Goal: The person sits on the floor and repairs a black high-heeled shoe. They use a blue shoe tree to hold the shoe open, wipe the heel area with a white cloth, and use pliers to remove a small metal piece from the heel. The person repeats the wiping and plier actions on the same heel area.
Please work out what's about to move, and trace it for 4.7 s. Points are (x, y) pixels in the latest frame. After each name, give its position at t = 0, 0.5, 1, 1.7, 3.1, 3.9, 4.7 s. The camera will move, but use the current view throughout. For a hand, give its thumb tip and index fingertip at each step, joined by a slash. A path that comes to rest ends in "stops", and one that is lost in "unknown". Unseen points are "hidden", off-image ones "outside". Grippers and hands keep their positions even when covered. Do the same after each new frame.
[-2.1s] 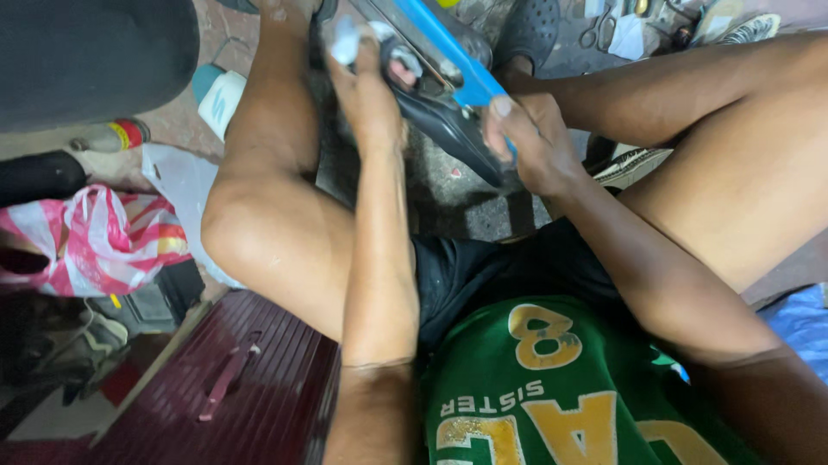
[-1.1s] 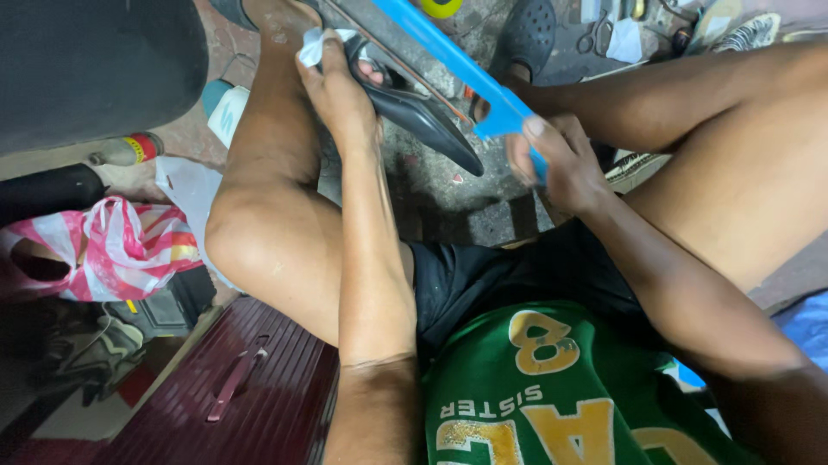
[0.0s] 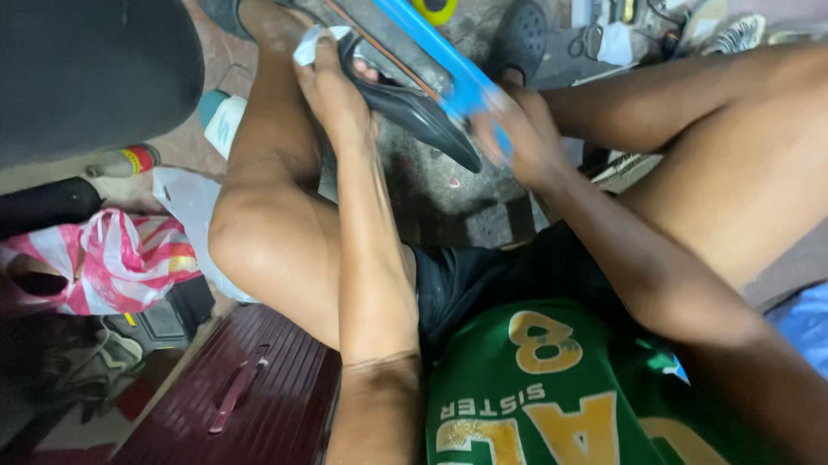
blue hacksaw: (430, 49) (421, 45) (468, 84) (409, 38) (452, 70) (415, 56) (396, 43)
left hand: (320, 34)/(322, 25) (317, 29)/(325, 28) (317, 35)/(323, 30) (313, 15)/(320, 11) (305, 27)/(311, 24) (304, 19)/(310, 14) (312, 20)/(317, 16)
right hand: (499, 106)/(495, 153) (469, 99)/(453, 97) (546, 137)/(536, 188) (445, 49)/(462, 105) (511, 117)/(523, 166) (470, 97)/(500, 145) (443, 68)/(466, 120)

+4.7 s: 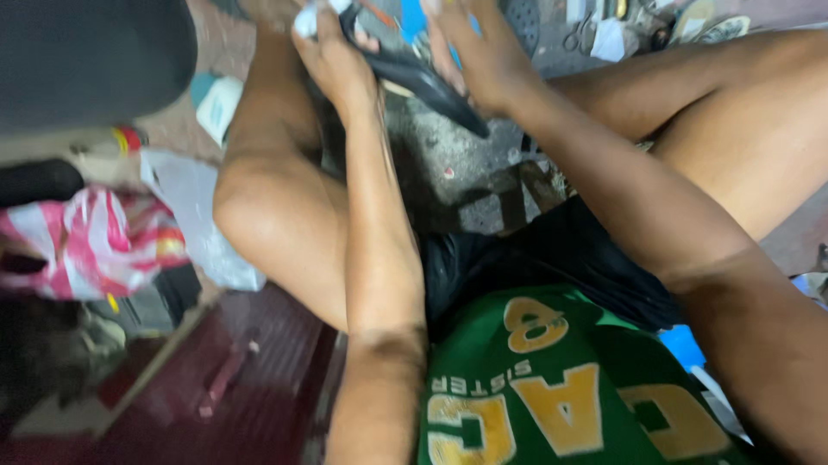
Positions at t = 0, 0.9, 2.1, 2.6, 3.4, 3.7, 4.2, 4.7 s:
blue hacksaw: (409, 18) (459, 25) (419, 11) (441, 10) (469, 43) outside outside (424, 1)
white cloth: (310, 19) (323, 11) (318, 15) (322, 7) (316, 18) (323, 11) (320, 5) (316, 6)
right hand: (456, 45)/(475, 101) (518, 74)/(510, 118) (462, 25)/(470, 74) (497, 49)/(490, 93) (529, 88)/(540, 138) (462, 30)/(485, 83) (492, 41)/(482, 57) (457, 17)/(469, 70)

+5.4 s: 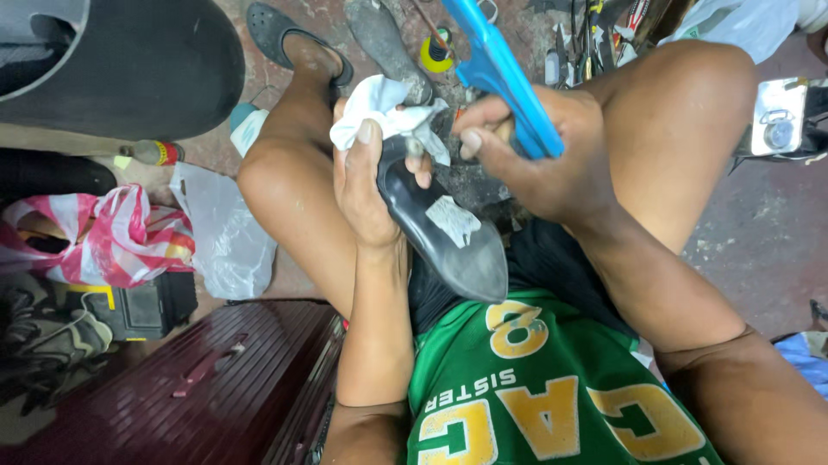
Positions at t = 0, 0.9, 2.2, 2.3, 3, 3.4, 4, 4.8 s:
black high-heeled shoe: (442, 226) (476, 302) (441, 256) (423, 269) (362, 289) (378, 263) (402, 215) (457, 207)
blue hacksaw: (489, 54) (425, 116) (400, 81) (414, 91) (455, 192) (457, 212) (443, 167) (443, 167)
white cloth: (383, 111) (427, 218) (386, 162) (344, 166) (315, 180) (317, 169) (329, 152) (410, 127)
left hand: (363, 122)/(380, 93) (461, 240)/(436, 229) (399, 174)/(386, 157) (344, 183)/(352, 166) (269, 205)/(316, 191) (292, 199)/(307, 159) (325, 165)/(332, 144) (352, 178)/(349, 128)
right hand: (470, 139)/(468, 129) (502, 240)/(509, 230) (486, 163)/(494, 164) (501, 164)/(506, 163) (469, 226)/(489, 207) (487, 256)/(498, 243) (420, 281)/(392, 187) (494, 280)/(471, 176)

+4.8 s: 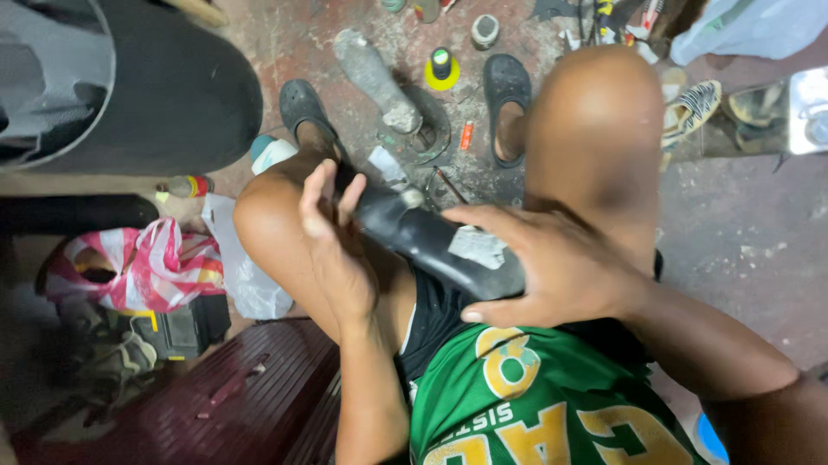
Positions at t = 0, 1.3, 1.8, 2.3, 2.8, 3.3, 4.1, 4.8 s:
black high-heeled shoe: (433, 243) (396, 192) (419, 193) (409, 227) (406, 237) (415, 236) (399, 235) (424, 247)
red and black pliers: hidden (550, 168) (565, 173) (593, 181) (596, 199) (502, 276) (455, 273) (476, 294)
left hand: (325, 220)/(329, 168) (309, 114)/(367, 118) (344, 120)/(397, 109) (338, 165)/(389, 144) (326, 162)/(380, 144) (342, 172)/(395, 150) (353, 201)/(406, 173) (381, 220)/(431, 191)
right hand: (470, 319)/(446, 211) (547, 172)/(559, 169) (564, 163)/(564, 150) (602, 190)/(596, 191) (607, 204)/(604, 210) (523, 295)/(523, 323) (475, 282)/(453, 318) (502, 303)/(482, 338)

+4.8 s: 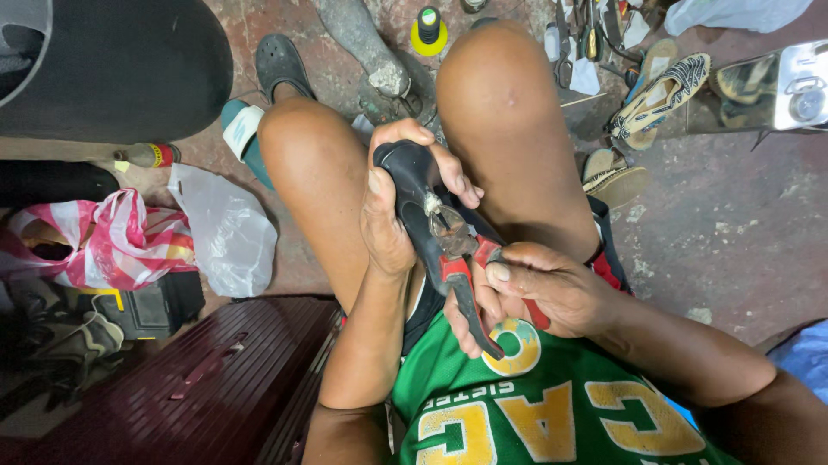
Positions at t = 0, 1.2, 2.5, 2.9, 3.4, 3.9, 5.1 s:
black high-heeled shoe: (417, 207) (381, 264) (362, 187) (359, 186) (355, 195) (352, 189) (362, 173)
red and black pliers: (468, 261) (548, 140) (534, 236) (538, 239) (539, 245) (535, 244) (528, 246)
left hand: (369, 174)/(424, 145) (462, 212)/(448, 150) (458, 196)/(449, 153) (464, 203)/(460, 157) (468, 203)/(462, 159) (465, 200)/(461, 159) (465, 196)/(464, 154)
right hand: (499, 268)/(477, 305) (506, 201)/(557, 196) (570, 250)/(566, 277) (573, 258)/(575, 285) (570, 258)/(582, 277) (554, 260)/(545, 288) (559, 259)/(558, 284)

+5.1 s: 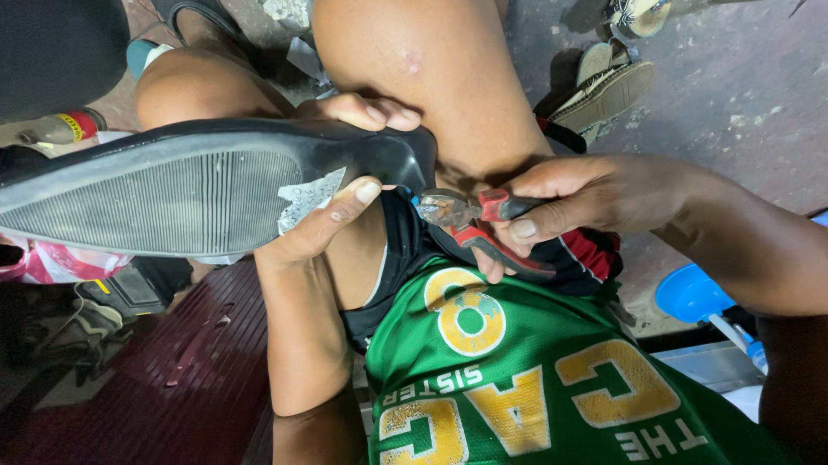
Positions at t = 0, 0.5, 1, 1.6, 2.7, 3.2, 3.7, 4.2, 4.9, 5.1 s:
black high-heeled shoe: (220, 187) (223, 187) (214, 201) (222, 203) (60, 213) (24, 269) (4, 350) (149, 307) (15, 343) outside
white cloth: (305, 58) (305, 58) (305, 58) (305, 58) (305, 58) (305, 58) (305, 58) (305, 58) (257, 131) outside
red and black pliers: (479, 220) (481, 220) (486, 229) (488, 227) hidden hidden hidden (453, 52) stops
left hand: (378, 187)/(367, 127) (377, 182)/(368, 124) (372, 195)/(362, 137) (377, 187)/(370, 136) (115, 240)/(178, 166) (74, 293)/(136, 204) (71, 355)/(99, 266) (93, 327)/(126, 248) (105, 328)/(128, 246) (49, 281)/(87, 218)
right hand: (513, 237)/(516, 260) (513, 242)/(520, 266) (520, 254)/(517, 275) (516, 243)/(510, 270) (515, 49)/(522, 45) outside (303, 132)/(289, 108) (307, 88)/(293, 73) (257, 125)/(238, 120) (259, 8)/outside

